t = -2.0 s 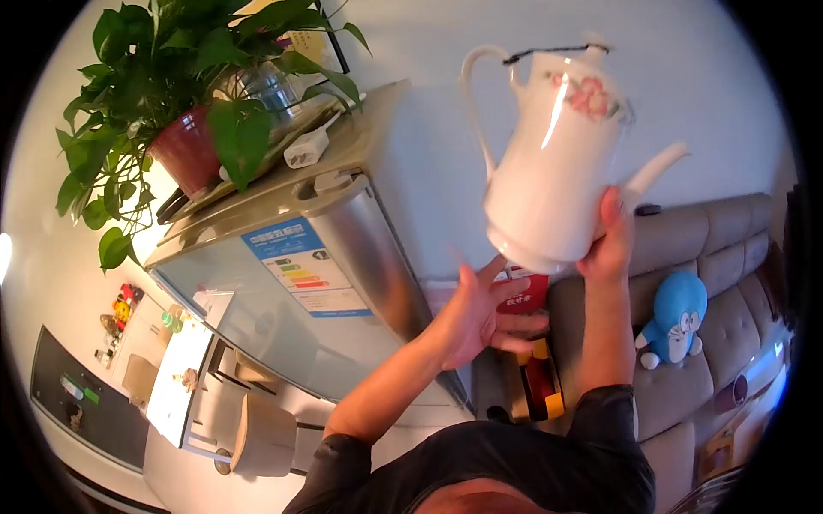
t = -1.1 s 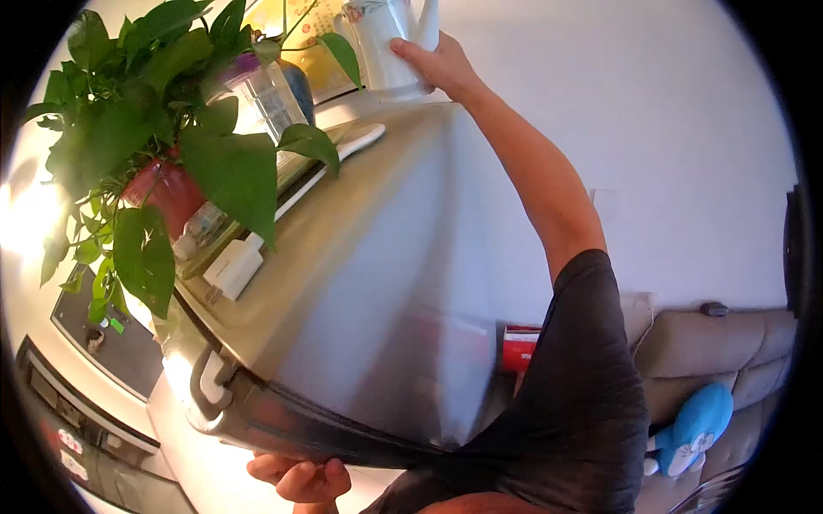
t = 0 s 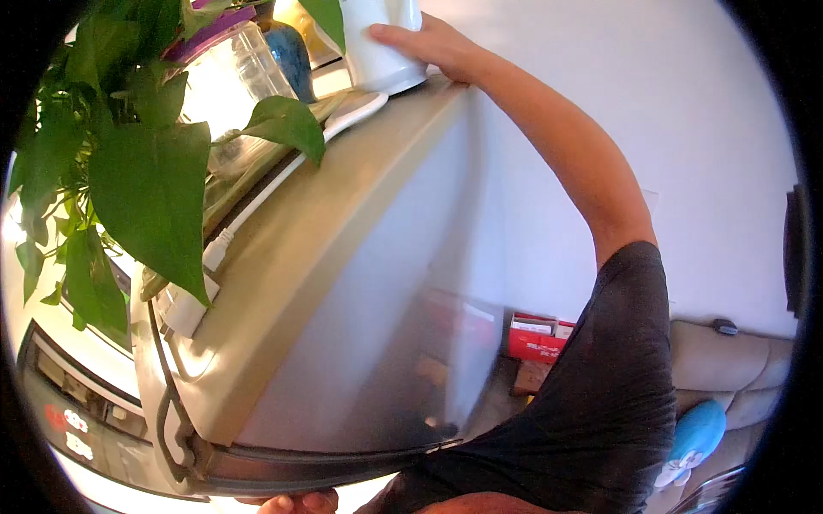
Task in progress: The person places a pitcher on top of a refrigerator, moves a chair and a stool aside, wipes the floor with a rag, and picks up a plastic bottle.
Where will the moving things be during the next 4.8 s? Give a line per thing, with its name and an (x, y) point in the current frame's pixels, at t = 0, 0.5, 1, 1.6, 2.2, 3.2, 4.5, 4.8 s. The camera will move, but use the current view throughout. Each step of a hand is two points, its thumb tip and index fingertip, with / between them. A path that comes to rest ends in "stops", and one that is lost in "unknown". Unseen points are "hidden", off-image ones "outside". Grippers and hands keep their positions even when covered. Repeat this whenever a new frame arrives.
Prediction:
white floral ceramic pitcher: (382, 39) (391, 43) (383, 32) (418, 10) (385, 36) stops
left hand: (301, 505)/(282, 507) (307, 500)/(280, 505) (310, 479)/(281, 499) (324, 474)/(291, 490) (301, 497)/(290, 497) (300, 496)/(284, 495) (298, 491)/(293, 498) (294, 488)/(288, 495)
right hand: (373, 34)/(384, 27) (379, 46)/(388, 42) (387, 38)/(401, 50) (423, 35)/(435, 46) (385, 45)/(390, 42) (386, 49)/(388, 39) (394, 40)/(403, 46) (393, 41)/(407, 46)

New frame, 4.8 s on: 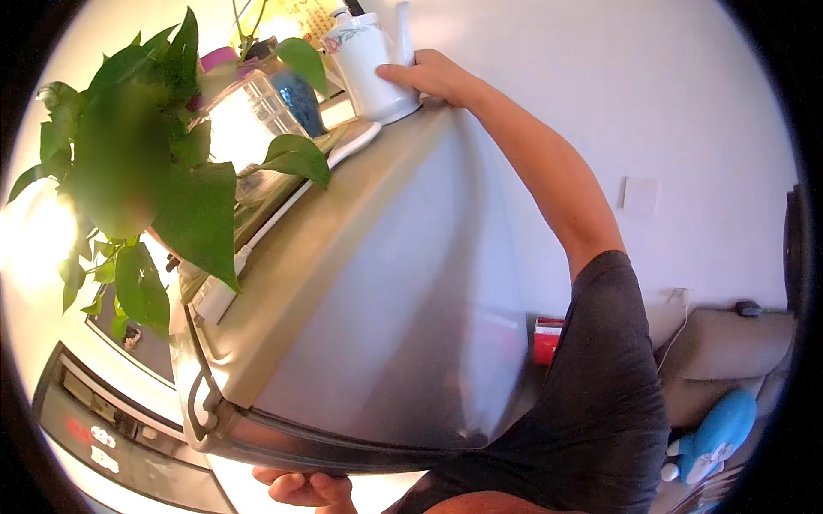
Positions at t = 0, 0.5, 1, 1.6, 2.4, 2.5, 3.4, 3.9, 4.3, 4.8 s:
left hand: (308, 471)/(302, 478) (315, 476)/(294, 478) (307, 481)/(298, 473) (316, 481)/(303, 475) (315, 495)/(317, 496) (324, 502)/(331, 506) outside outside outside outside

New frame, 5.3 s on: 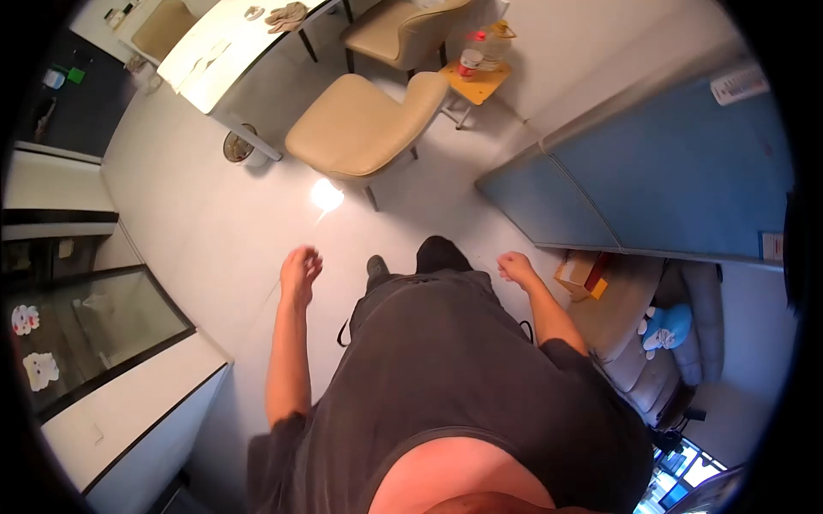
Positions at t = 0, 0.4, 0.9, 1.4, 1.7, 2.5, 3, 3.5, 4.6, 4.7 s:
beige padded chair: (363, 131) (363, 131) (376, 134) (346, 150) (329, 160) (336, 144) stops
left hand: (304, 246)/(311, 248) (342, 167)/(354, 193) (351, 161)/(360, 172) (301, 180)/(306, 188) (278, 185)/(287, 194) (339, 116)/(322, 123) (405, 77)/(398, 87) (391, 87)/(385, 96) (299, 9)/(281, 4) (295, 15)/(280, 11)
right hand: (498, 259)/(497, 263) (500, 227)/(500, 233) (432, 86)/(436, 97) (396, 103)/(402, 112) (382, 125)/(392, 140) (467, 101)/(469, 112) (485, 114)/(487, 123) (476, 108)/(475, 114) (492, 129)/(492, 136) (489, 132)/(491, 140)

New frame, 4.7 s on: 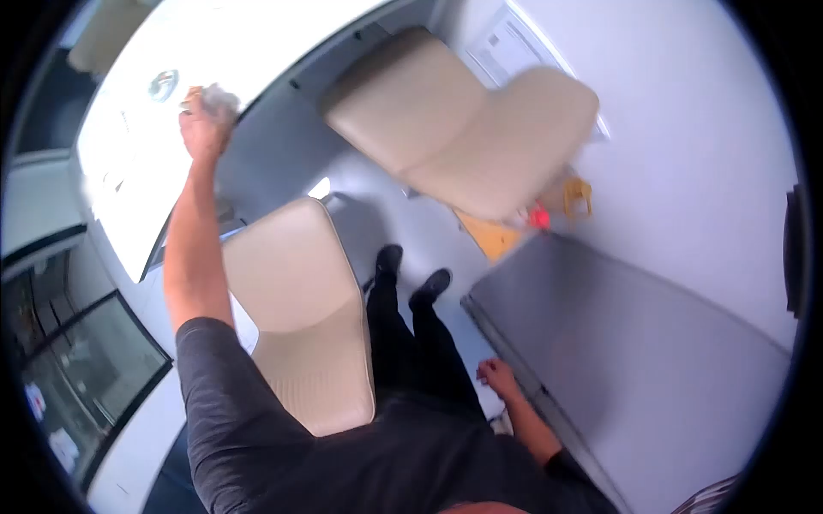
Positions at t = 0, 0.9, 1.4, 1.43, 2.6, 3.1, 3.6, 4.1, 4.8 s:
brown rag: (215, 103) (478, 323) (462, 275) (463, 273) (530, 218) (511, 202) (520, 213) (524, 220) (444, 274)
left hand: (221, 106)/(196, 93) (486, 314)/(472, 311) (473, 248)/(476, 240) (475, 249)/(478, 242) (482, 261)/(485, 240) (488, 258)/(488, 237) stops
right hand: (480, 364)/(479, 366) (485, 319)/(473, 314) (470, 273)/(467, 272) (470, 271)/(468, 270) (522, 218)/(535, 223) (508, 209)/(519, 205) (517, 221)/(529, 215) (514, 225)/(528, 222) (443, 283)/(455, 274)

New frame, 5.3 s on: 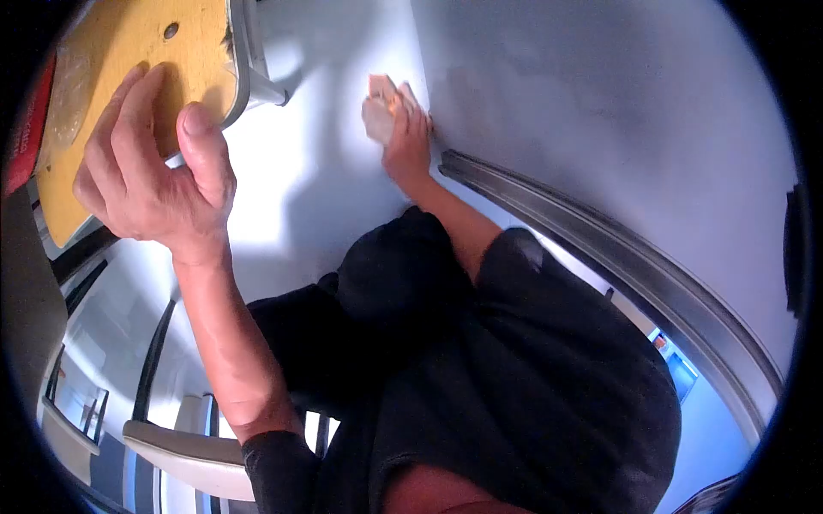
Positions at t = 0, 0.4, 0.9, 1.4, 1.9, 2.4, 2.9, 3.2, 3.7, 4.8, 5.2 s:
brown rag: (383, 109) (372, 81) (416, 194) (488, 246) (354, 78) (350, 69) outside outside outside outside (298, 44)
left hand: (196, 93)/(165, 71) (196, 102)/(168, 78) (192, 114)/(168, 90) (212, 100)/(183, 75) (213, 98)/(175, 72) (212, 124)/(165, 86) (233, 162)/(186, 117) (229, 170)/(176, 121) (243, 151)/(196, 111) (235, 157)/(193, 110) (229, 139)/(201, 94)
right hand: (391, 135)/(394, 99) (375, 95)/(368, 72) (433, 214)/(410, 197) (486, 250)/(488, 233) (352, 103)/(354, 75) (359, 80)/(366, 56) outside outside/(253, 2) outside (323, 11)/outside (284, 69)/(268, 52)

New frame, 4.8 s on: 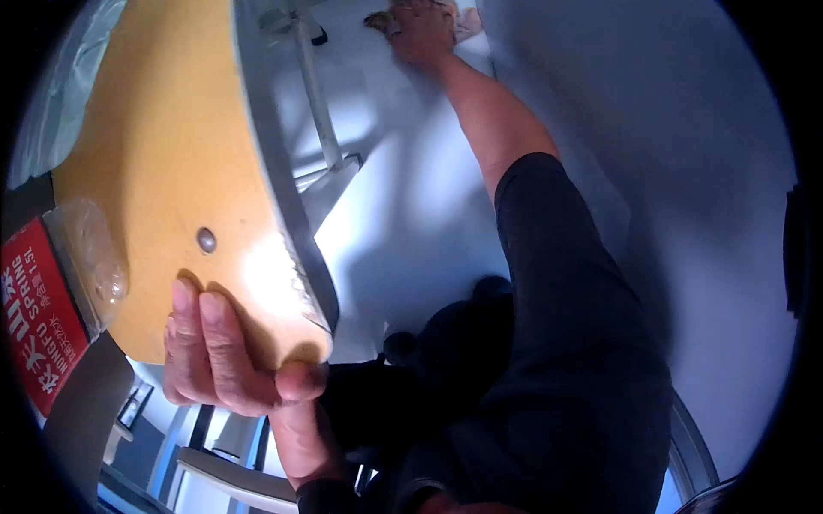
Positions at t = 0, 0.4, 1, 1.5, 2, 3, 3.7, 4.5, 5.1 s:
brown rag: (414, 21) (367, 84) (420, 326) (373, 330) (341, 347) stops
small yellow wooden stool: (174, 167) (174, 167) (174, 167) (174, 167) (149, 207) (129, 209) (136, 169) (156, 176) (154, 136)
left hand: (288, 389)/(204, 296) (273, 371)/(208, 275) (266, 358)/(214, 316) (215, 412)/(184, 426) (111, 370)/(119, 312) (112, 376)/(107, 320) (119, 359)/(118, 305) (146, 369)/(143, 302) (139, 344)/(144, 270)
right hand: (394, 35)/(396, 6) (352, 111)/(329, 91) (410, 287)/(406, 263) (403, 314)/(381, 293) (179, 172)/(151, 168) (136, 260)/(156, 196) (321, 327)/(331, 212) (252, 329)/(239, 247) (259, 307)/(245, 240)

